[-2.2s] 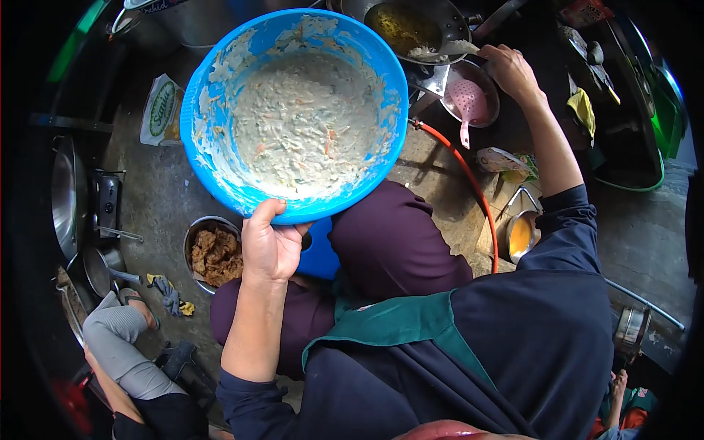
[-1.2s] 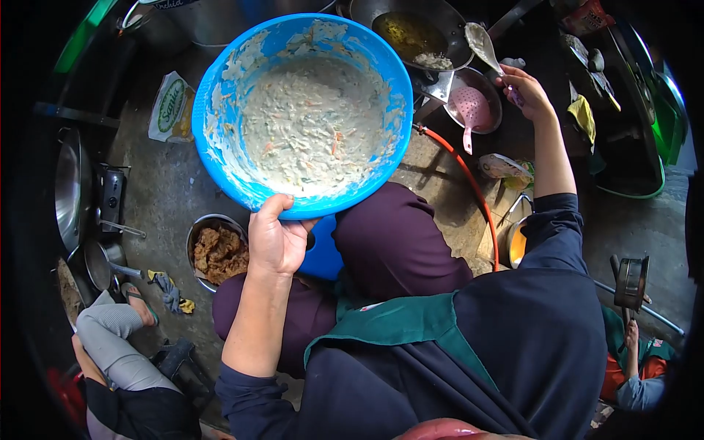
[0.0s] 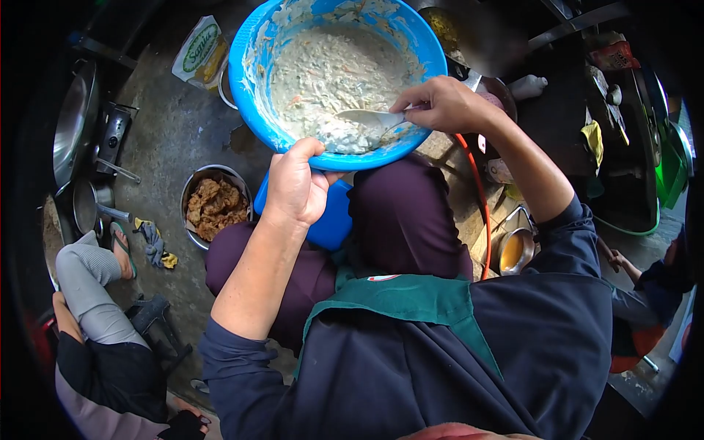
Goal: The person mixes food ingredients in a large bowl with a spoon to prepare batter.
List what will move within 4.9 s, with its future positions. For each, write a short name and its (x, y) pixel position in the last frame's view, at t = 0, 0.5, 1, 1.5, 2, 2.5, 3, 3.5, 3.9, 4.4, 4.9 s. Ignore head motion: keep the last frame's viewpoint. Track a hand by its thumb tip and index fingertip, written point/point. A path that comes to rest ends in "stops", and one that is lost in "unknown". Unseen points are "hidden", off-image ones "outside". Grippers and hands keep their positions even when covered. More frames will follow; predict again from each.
large white spoon: (374, 118) (392, 103) (389, 100) (368, 127) (392, 72) (433, 19) (503, 43) (492, 49) (485, 46) (482, 43) (479, 43)
right hand: (412, 116)/(396, 109) (432, 103)/(416, 92) (431, 95)/(419, 86) (414, 116)/(399, 109) (436, 82)/(425, 75) (485, 46)/(470, 35) (529, 60)/(525, 57) (512, 45)/(511, 44) (501, 35)/(501, 37) (504, 34)/(505, 35) (499, 37)/(500, 38)

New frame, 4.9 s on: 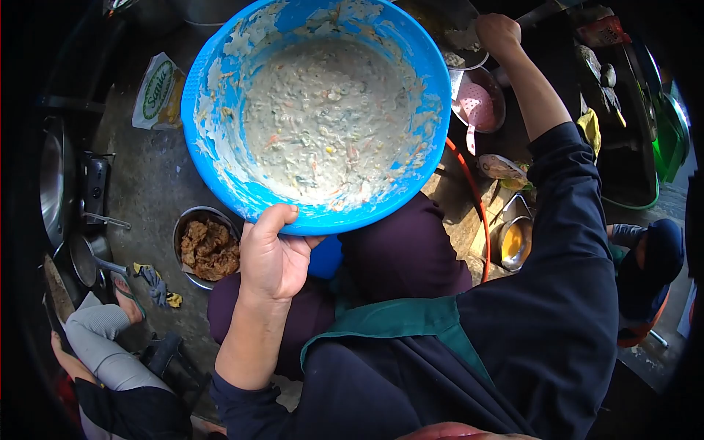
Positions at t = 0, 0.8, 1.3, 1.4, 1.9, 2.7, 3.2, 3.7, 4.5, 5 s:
large blue plastic bowl of batter: (316, 110) (318, 111) (318, 111) (319, 111) (319, 113) (318, 129) (315, 130) (307, 127) (301, 109) (303, 119)
large white spoon: (464, 37) (463, 35) (475, 35) (492, 27) (488, 32) (351, 176) (328, 161) (302, 168) (349, 147) (305, 151)
left hand: (293, 210)/(296, 175) (292, 212)/(296, 178) (294, 211)/(297, 179) (295, 211)/(297, 177) (302, 216)/(301, 172) (314, 219)/(313, 181) (307, 223)/(308, 189) (302, 219)/(307, 184) (294, 202)/(294, 165) (297, 210)/(300, 180)
right hand: (487, 29)/(487, 29) (485, 34)/(486, 34) (505, 34)/(505, 34) (515, 36)/(516, 36) (532, 68)/(519, 53) (396, 174)/(382, 164) (385, 162)/(369, 148) (350, 168)/(337, 153) (397, 138)/(390, 130) (356, 150)/(344, 137)

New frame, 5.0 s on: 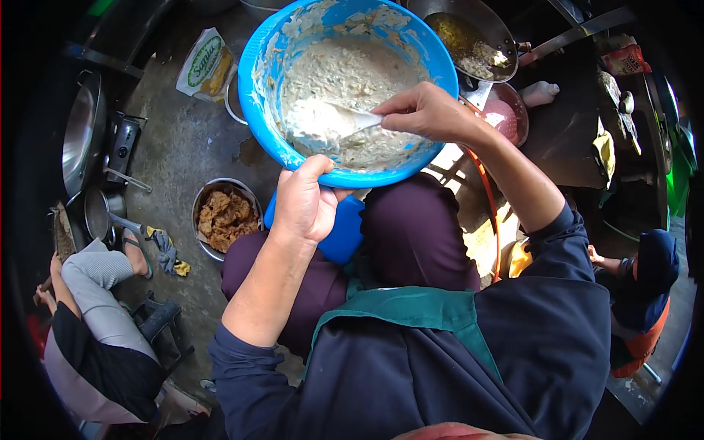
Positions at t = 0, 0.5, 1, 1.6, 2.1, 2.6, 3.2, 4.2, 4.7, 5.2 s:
large blue plastic bowl of batter: (348, 89) (359, 65) (374, 60) (374, 65) (370, 71) (371, 73) (369, 75) (360, 79) (350, 88) (333, 95)
large white spoon: (343, 119) (402, 46) (430, 24) (496, 28) (495, 34) (496, 30) (517, 25) (528, 28) (397, 118) (352, 139)
left hand: (331, 161)/(336, 141) (339, 134)/(342, 115) (347, 125)/(352, 106) (340, 134)/(346, 117) (336, 140)/(338, 123) (336, 142)/(340, 124) (336, 145)/(339, 125) (331, 150)/(334, 130) (329, 161)/(334, 137) (327, 171)/(324, 140)
right hand: (387, 124)/(378, 114) (444, 66)/(436, 57) (469, 44)/(462, 38) (514, 44)/(511, 39) (511, 45)/(510, 46) (515, 42)/(514, 36) (526, 43)/(526, 36) (536, 51)/(534, 43) (455, 122)/(439, 111) (396, 147)/(378, 136)

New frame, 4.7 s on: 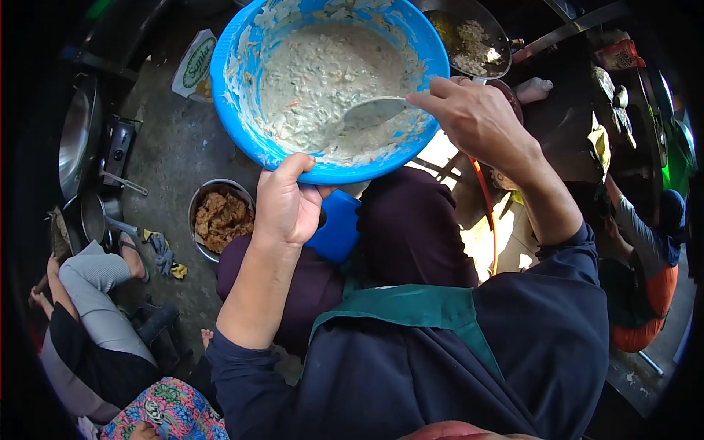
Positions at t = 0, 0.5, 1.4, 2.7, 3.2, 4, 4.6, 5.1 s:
large blue plastic bowl of batter: (330, 82) (311, 90) (321, 87) (331, 70) (336, 68) (337, 68) (339, 74) (342, 77)
large white spoon: (378, 111) (333, 134) (342, 88) (372, 45) (387, 29) outside stops
left hand: (310, 156)/(316, 133) (307, 166)/(305, 135) (309, 159)/(310, 131) (310, 137)/(318, 120) (306, 137)/(314, 121) (305, 137)/(313, 121) (301, 144)/(307, 127) (303, 148)/(307, 131)
right hand: (439, 112)/(422, 101) (378, 140)/(360, 130) (388, 98)/(377, 89) (416, 61)/(405, 54) (432, 46)/(421, 38) (492, 10)/(485, 5) (476, 7)/outside (479, 9)/outside

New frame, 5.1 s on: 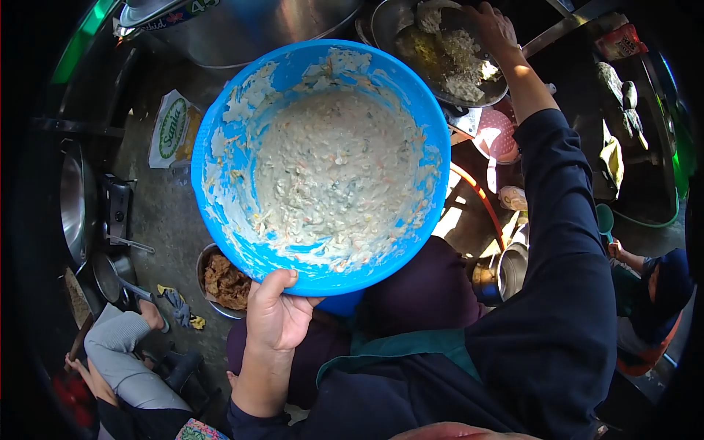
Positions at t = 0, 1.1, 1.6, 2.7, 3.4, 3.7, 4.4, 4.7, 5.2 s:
large blue plastic bowl of batter: (320, 167) (320, 175) (318, 180) (318, 183) (315, 186) (313, 188) (309, 195) (307, 206) (286, 238)
large white spoon: (444, 9) (442, 10) (439, 13) (444, 18) (448, 16) (455, 18) (471, 11) (365, 150) (306, 255)
left hand: (292, 275)/(294, 238) (294, 281)/(296, 244) (295, 285)/(295, 246) (295, 287)/(295, 248) (292, 289)/(293, 251) (290, 290)/(296, 254) (295, 294)/(298, 255) (303, 299)/(302, 258) (305, 310)/(301, 272)
right hand: (474, 23)/(469, 11) (476, 26)/(463, 10) (473, 26)/(463, 13) (480, 33)/(469, 18) (473, 31)/(473, 20) (480, 35)/(477, 21) (491, 38)/(481, 29) (447, 154)/(425, 133) (365, 263)/(344, 245)

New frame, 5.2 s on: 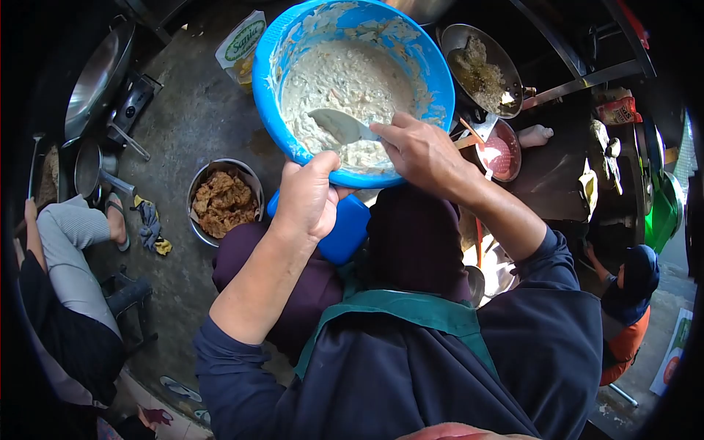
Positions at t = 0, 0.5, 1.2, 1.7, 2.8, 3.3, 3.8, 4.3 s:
large blue plastic bowl of batter: (353, 90) (339, 93) (343, 84) (347, 90) (364, 73) (361, 74) stops
large white spoon: (348, 126) (319, 118) (375, 134) (339, 123) (456, 41) (469, 48) (458, 36) (454, 36)
left hand: (337, 156)/(341, 133) (323, 158)/(330, 134) (325, 144)/(328, 124) (329, 149)/(333, 130) (334, 125)/(335, 110) (329, 132)/(331, 116) stops
right hand: (394, 145)/(380, 129) (362, 130)/(351, 120) (418, 145)/(410, 137) (383, 135)/(373, 128) (495, 73)/(484, 63) (485, 58)/(485, 61) (464, 32)/(467, 24) (458, 26)/(459, 21)

